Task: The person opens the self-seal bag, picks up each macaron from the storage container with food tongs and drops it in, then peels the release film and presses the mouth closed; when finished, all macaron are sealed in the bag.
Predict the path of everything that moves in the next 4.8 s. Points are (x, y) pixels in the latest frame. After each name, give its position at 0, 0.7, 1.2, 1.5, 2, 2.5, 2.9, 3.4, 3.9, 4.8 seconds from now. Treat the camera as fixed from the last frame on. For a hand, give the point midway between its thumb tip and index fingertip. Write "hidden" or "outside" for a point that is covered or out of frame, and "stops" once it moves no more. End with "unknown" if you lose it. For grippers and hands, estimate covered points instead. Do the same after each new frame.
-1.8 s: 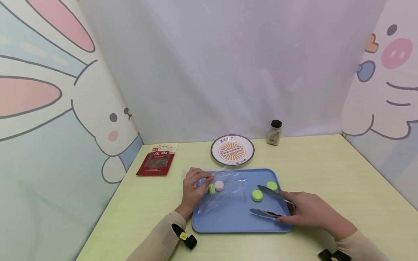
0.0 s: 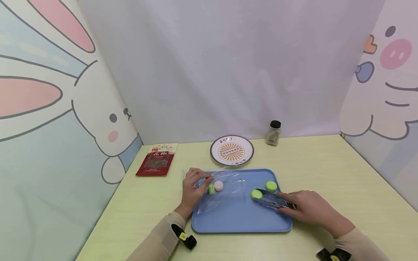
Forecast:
metal food tongs with black handles: (285, 203) (282, 193) (260, 187) (242, 181) (240, 182) (241, 184) (250, 182) (264, 183) (271, 181) (297, 186)
green macaron: (257, 194) (255, 183) (235, 183) (219, 178) (213, 197) stops
right hand: (280, 206) (278, 198) (259, 195) (241, 189) (239, 190) (242, 191) (249, 187) (263, 192) (268, 189) (299, 192)

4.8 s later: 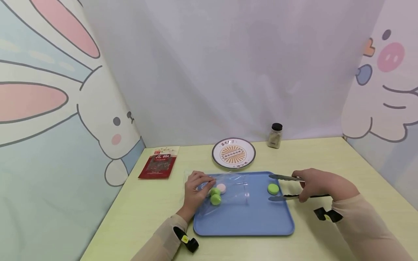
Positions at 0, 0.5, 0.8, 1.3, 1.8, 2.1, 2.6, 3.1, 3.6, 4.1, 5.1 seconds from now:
metal food tongs with black handles: (299, 188) (298, 187) (298, 188) (299, 189) (293, 186) (288, 187) (282, 188) (267, 190) (252, 185) (240, 185) (246, 185)
green macaron: (273, 189) (273, 189) (273, 189) (274, 190) (268, 181) (263, 181) (257, 182) (243, 184) (229, 181) (219, 182) (213, 185)
right hand: (301, 194) (299, 192) (300, 193) (302, 195) (294, 194) (288, 195) (281, 197) (264, 198) (249, 194) (235, 194) (243, 193)

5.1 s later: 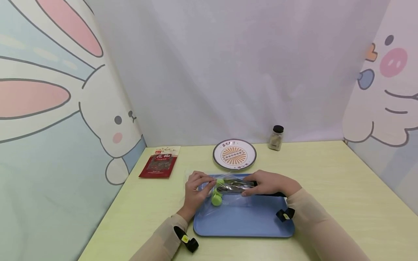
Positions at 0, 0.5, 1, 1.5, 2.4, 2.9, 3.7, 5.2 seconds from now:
metal food tongs with black handles: (247, 187) (248, 185) (261, 183) (290, 177) (296, 182) stops
clear self-seal plastic bag: (222, 194) (222, 194) (222, 194) (222, 194) (223, 193) (223, 193) (225, 193) (241, 176)
green macaron: (216, 201) (216, 201) (216, 201) (216, 201) (216, 201) (216, 201) (216, 201) (229, 198)
green macaron: (220, 182) (220, 182) (220, 182) (220, 182) (220, 182) (220, 182) (220, 182) (251, 186)
left hand: (216, 184) (215, 183) (216, 183) (216, 183) (216, 184) (215, 181) (236, 174) (215, 154)
right hand: (244, 194) (245, 190) (259, 191) (286, 164) (296, 170) (295, 167) (239, 207) (264, 146)

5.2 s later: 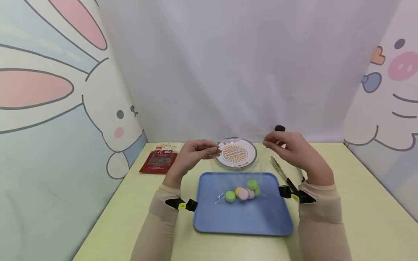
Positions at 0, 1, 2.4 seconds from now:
left hand: (217, 151) (228, 159) (222, 157)
right hand: (267, 145) (224, 156) (258, 135)

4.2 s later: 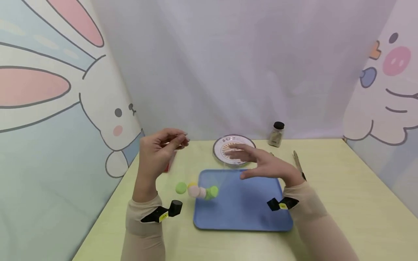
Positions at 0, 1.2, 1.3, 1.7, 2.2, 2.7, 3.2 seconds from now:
clear self-seal plastic bag: (198, 169) (233, 166) (235, 168) stops
green macaron: (181, 188) (221, 185) (225, 188) stops
green macaron: (214, 191) (253, 177) (255, 180) (254, 184) stops
left hand: (184, 138) (197, 144) (201, 147) (207, 149) (211, 148) (209, 149) (208, 152)
right hand: (237, 160) (261, 148) (262, 151) (258, 153) (256, 146) (258, 147) (260, 144)

